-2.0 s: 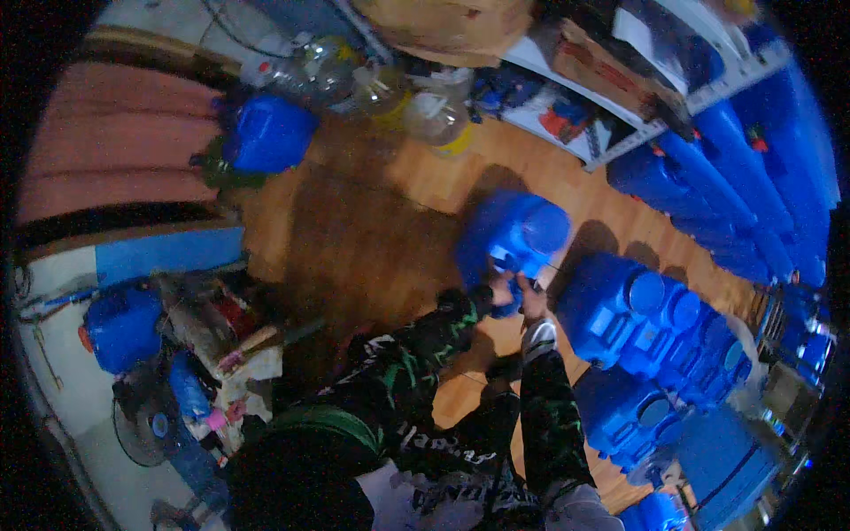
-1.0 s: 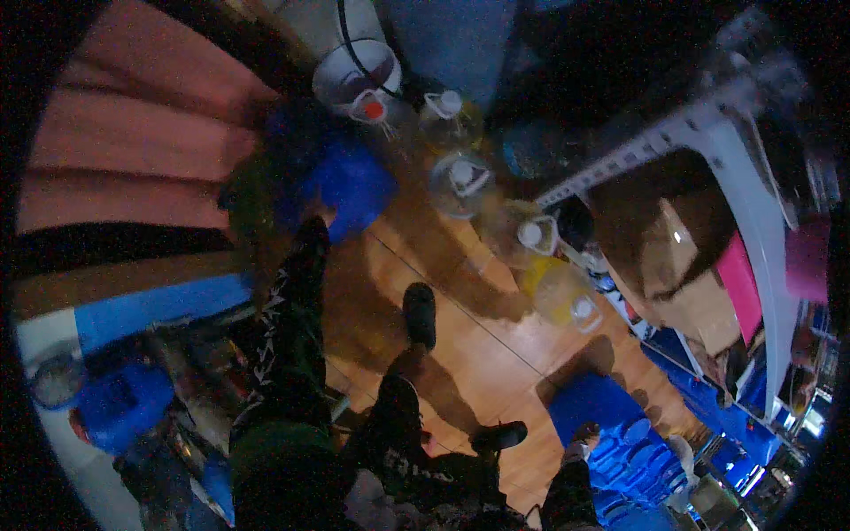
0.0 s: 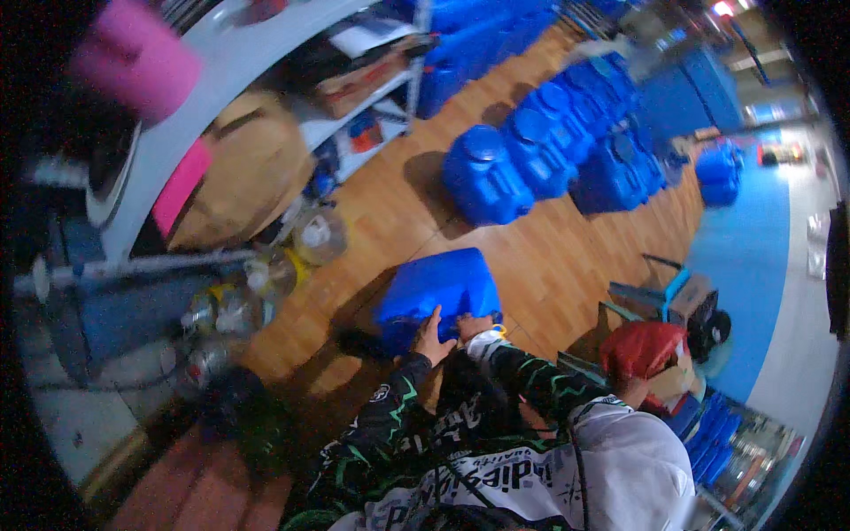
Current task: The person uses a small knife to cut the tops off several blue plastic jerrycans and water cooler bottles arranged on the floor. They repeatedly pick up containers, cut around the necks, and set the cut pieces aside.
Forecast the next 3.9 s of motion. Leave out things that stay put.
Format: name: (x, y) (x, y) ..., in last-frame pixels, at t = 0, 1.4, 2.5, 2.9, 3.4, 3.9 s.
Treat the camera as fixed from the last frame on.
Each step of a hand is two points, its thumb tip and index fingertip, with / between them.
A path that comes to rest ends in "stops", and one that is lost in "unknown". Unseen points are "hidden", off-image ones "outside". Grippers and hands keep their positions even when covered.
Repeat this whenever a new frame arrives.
blue plastic jerrycan: (438, 297) (489, 180) stops
green water cooler bottle: (266, 431) (266, 431) (290, 434) (305, 419) (411, 292) (439, 220)
blue water cooler bottle: (232, 398) (232, 398) (248, 397) (335, 378) (517, 322) (504, 272)
left hand: (452, 338)/(437, 303) (401, 418)/(396, 416) (303, 445)/(290, 447) (311, 433)/(297, 424) (408, 319)/(402, 300) (452, 228)/(441, 205)
right hand: (463, 327)/(463, 325) (539, 260)/(543, 253) (255, 414)/(247, 407) (338, 382)/(340, 363) (523, 341)/(536, 332) (505, 286)/(518, 280)

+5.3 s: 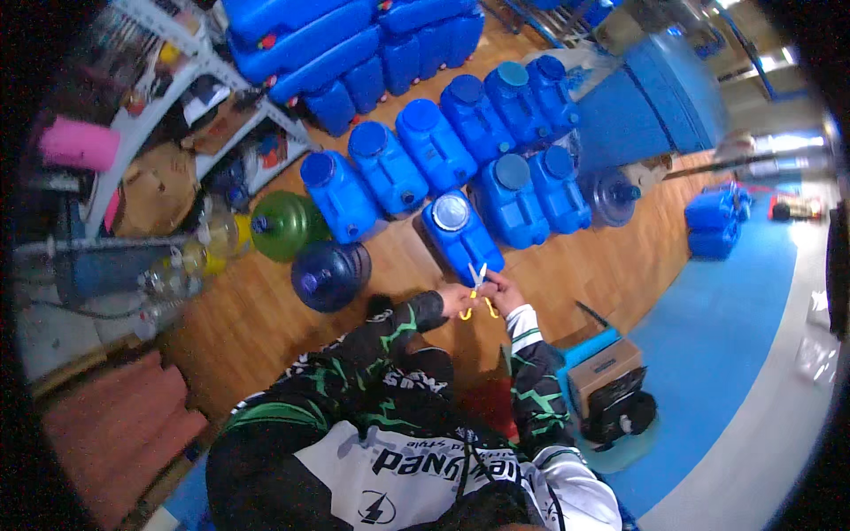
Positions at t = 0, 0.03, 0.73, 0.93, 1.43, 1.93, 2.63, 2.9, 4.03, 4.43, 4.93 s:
yellow-handled scissors: (477, 291) (476, 291) (463, 223) (459, 219) (453, 215) (451, 218) (449, 208) (448, 214) (436, 178) (472, 195) (451, 196)
left hand: (476, 300)/(467, 307) (476, 300)/(466, 308) (445, 227)/(436, 215) (448, 219)/(437, 195) (445, 223)/(436, 196) (444, 223)/(435, 197) (441, 221)/(435, 196) (441, 220)/(434, 195) (445, 226)/(433, 204) (447, 206)/(443, 205) (439, 208)/(435, 205)
right hand: (476, 287)/(478, 271) (477, 288)/(479, 272) (469, 219)/(462, 206) (464, 212)/(457, 201) (457, 208)/(450, 200) (455, 214)/(450, 205) (451, 203)/(446, 194) (450, 207)/(446, 199) (436, 168)/(438, 158) (469, 201)/(465, 183) (447, 201)/(449, 198)

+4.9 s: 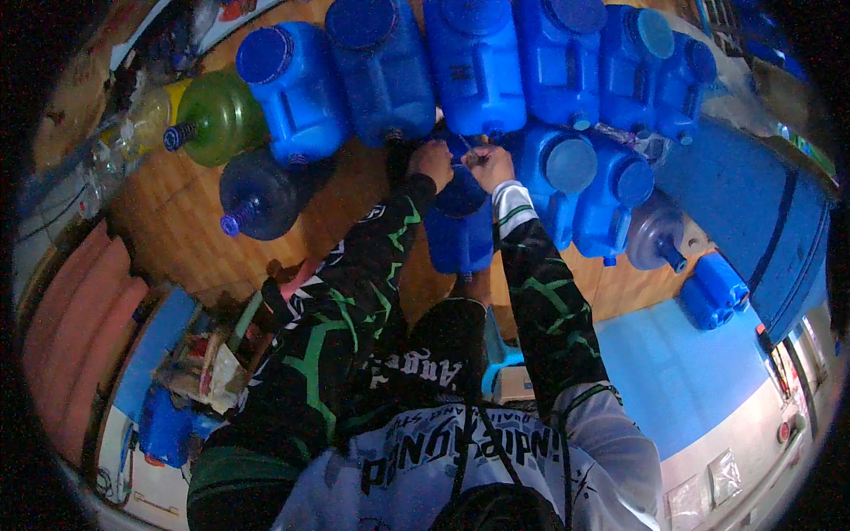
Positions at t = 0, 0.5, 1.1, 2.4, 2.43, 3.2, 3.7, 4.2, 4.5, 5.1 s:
yellow-handled scissors: (473, 155) (466, 142) hidden (479, 190) (481, 188) (439, 135) (427, 161) (410, 147) (420, 144) (403, 174)
left hand: (448, 163)/(444, 156) (417, 161)/(404, 153) (406, 186)/(400, 179) (465, 213)/(459, 168) (466, 213)/(461, 168) (366, 179)/(362, 166) (385, 148)/(395, 125) (384, 149)/(399, 127) (391, 151)/(399, 126) (394, 154)/(390, 144)
right hand: (465, 161)/(469, 157) (458, 156)/(461, 155) (505, 196)/(511, 189) (471, 188)/(473, 189) (475, 187)/(477, 187) (426, 144)/(437, 140) (418, 159)/(424, 154) (405, 140)/(407, 138) (414, 132)/(416, 135) (420, 137)/(410, 142)

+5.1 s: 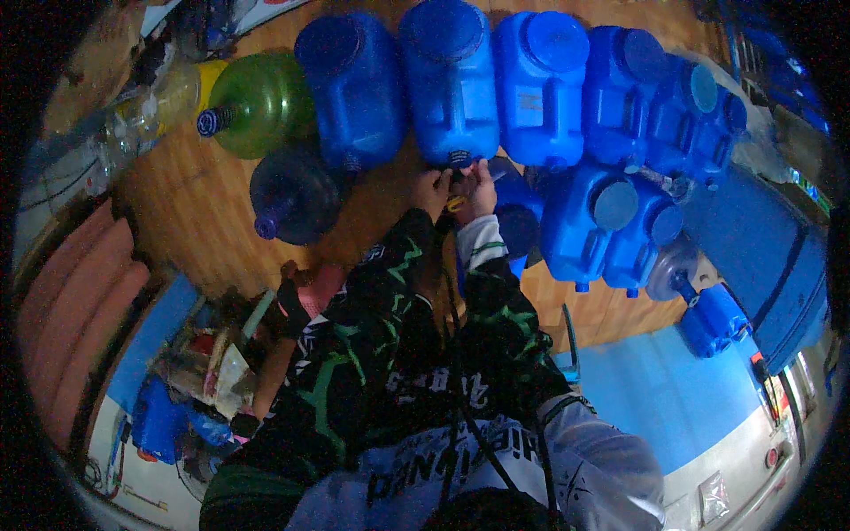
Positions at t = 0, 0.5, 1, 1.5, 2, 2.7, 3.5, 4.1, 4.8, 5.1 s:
yellow-handled scissors: (458, 196) (497, 165) (491, 167) (496, 163) (485, 163) (492, 157) (485, 171) (489, 159) (476, 176) hidden
left hand: (452, 175)/(448, 164) (459, 166)/(451, 153) (457, 154)/(456, 162) (459, 158)/(449, 161) (450, 155)/(456, 162) (456, 154)/(459, 155) (450, 169)/(453, 171) (439, 155)/(459, 163) (433, 171)/(422, 170) (444, 157)/(427, 155)
right hand: (480, 161)/(469, 165) (475, 154)/(472, 158) (473, 154)/(474, 158) (470, 158)/(469, 158) (480, 151)/(480, 151) (471, 155)/(475, 154) (466, 167)/(468, 170) (474, 152)/(466, 161) (470, 169)/(474, 168) (465, 186)/(466, 177)

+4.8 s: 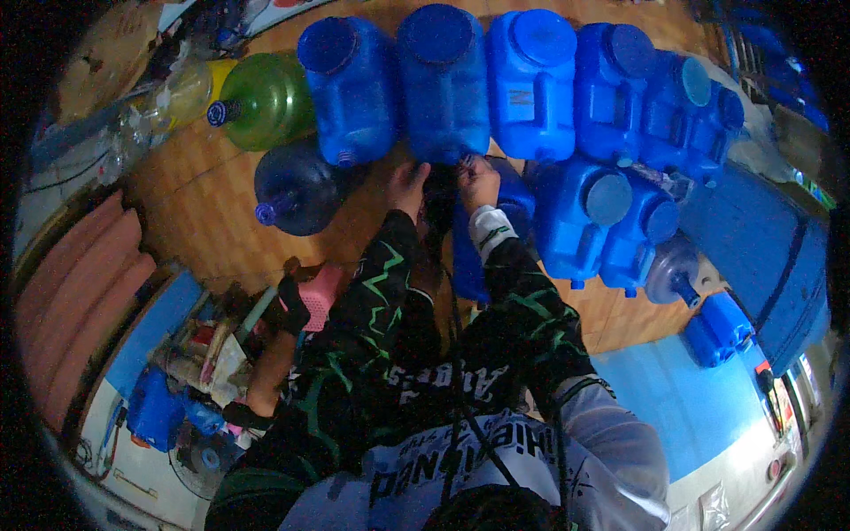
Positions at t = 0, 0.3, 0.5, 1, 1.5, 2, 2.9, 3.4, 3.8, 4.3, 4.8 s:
yellow-handled scissors: (469, 170) hidden hidden hidden hidden hidden (636, 308) (632, 291) (623, 283) (606, 275) (665, 265)
purple printed plastic seal: hidden hidden hidden (453, 174) (417, 158) (403, 144) (423, 157) (431, 159) (446, 167) (433, 158) (670, 244)
left hand: (427, 165)/(418, 164) (438, 151)/(423, 150) (438, 149)/(425, 150) (452, 149)/(446, 153) (423, 149)/(398, 156) (387, 139)/(390, 142) (431, 146)/(411, 155) (444, 155)/(417, 159) (414, 145)/(427, 148) (443, 150)/(427, 155) (685, 234)/(682, 228)
right hand: (463, 163)/(467, 162) (459, 181)/(461, 172) (447, 195)/(450, 186) (602, 263)/(604, 265) (679, 218)/(679, 225) (647, 193)/(650, 195) (645, 285)/(641, 284) (628, 281)/(625, 279) (612, 274)/(610, 269) (592, 270)/(590, 264) (660, 259)/(662, 250)

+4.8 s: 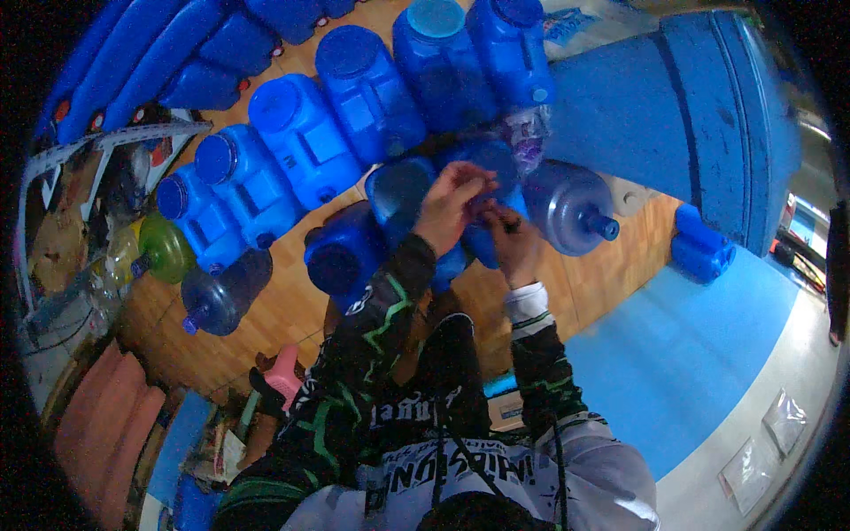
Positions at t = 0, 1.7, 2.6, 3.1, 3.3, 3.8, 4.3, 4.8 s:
yellow-handled scissors: (502, 220) (222, 182) (230, 159) (237, 98) (236, 98) (239, 114) (248, 118) (247, 111)
left hand: (475, 176)/(477, 171) (230, 203)/(238, 207) (243, 174)/(210, 147) (245, 173)/(211, 148) (242, 175)/(212, 150) (231, 131)/(232, 131) (230, 126)/(232, 129) (239, 122)/(240, 123)
right hand: (488, 217)/(489, 206) (228, 179)/(219, 150) (239, 150)/(227, 135) (238, 96)/(251, 94) (235, 107)/(245, 91) (234, 124)/(231, 109) (228, 131)/(237, 124) (242, 122)/(249, 116)

